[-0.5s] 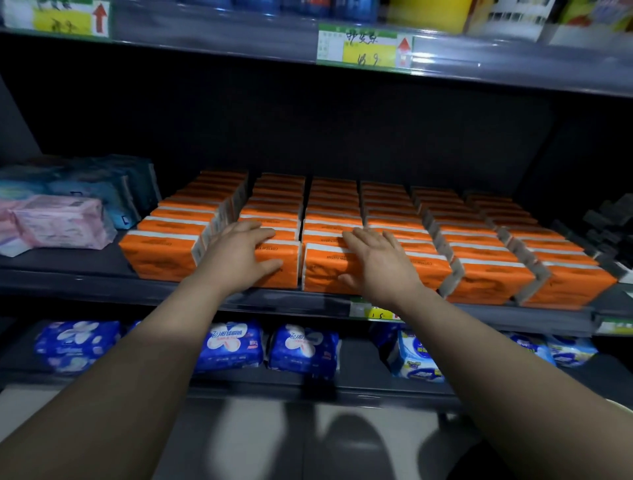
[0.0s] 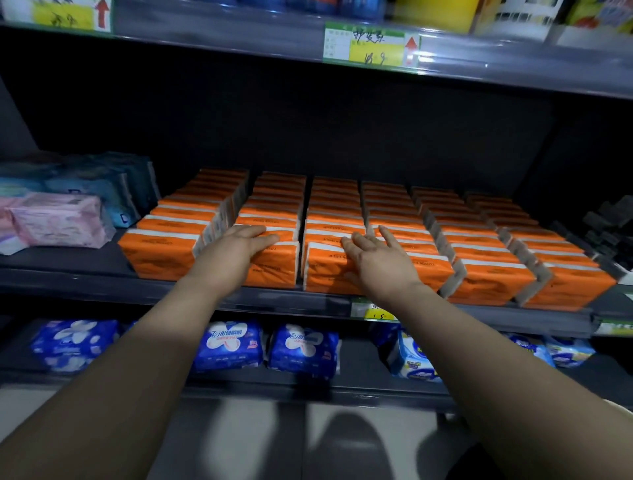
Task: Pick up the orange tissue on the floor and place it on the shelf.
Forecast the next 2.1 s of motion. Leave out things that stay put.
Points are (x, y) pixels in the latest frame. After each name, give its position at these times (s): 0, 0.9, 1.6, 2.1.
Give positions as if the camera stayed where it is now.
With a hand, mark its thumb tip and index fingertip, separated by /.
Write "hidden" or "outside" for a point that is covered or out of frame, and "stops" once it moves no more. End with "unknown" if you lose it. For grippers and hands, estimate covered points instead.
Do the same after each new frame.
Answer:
left hand: (241, 258)/(276, 229) (277, 257)/(261, 225) (274, 257)/(264, 228) (282, 247)/(264, 214)
right hand: (343, 266)/(341, 230) (329, 249)/(335, 234) (340, 260)/(323, 234) (374, 259)/(395, 231)

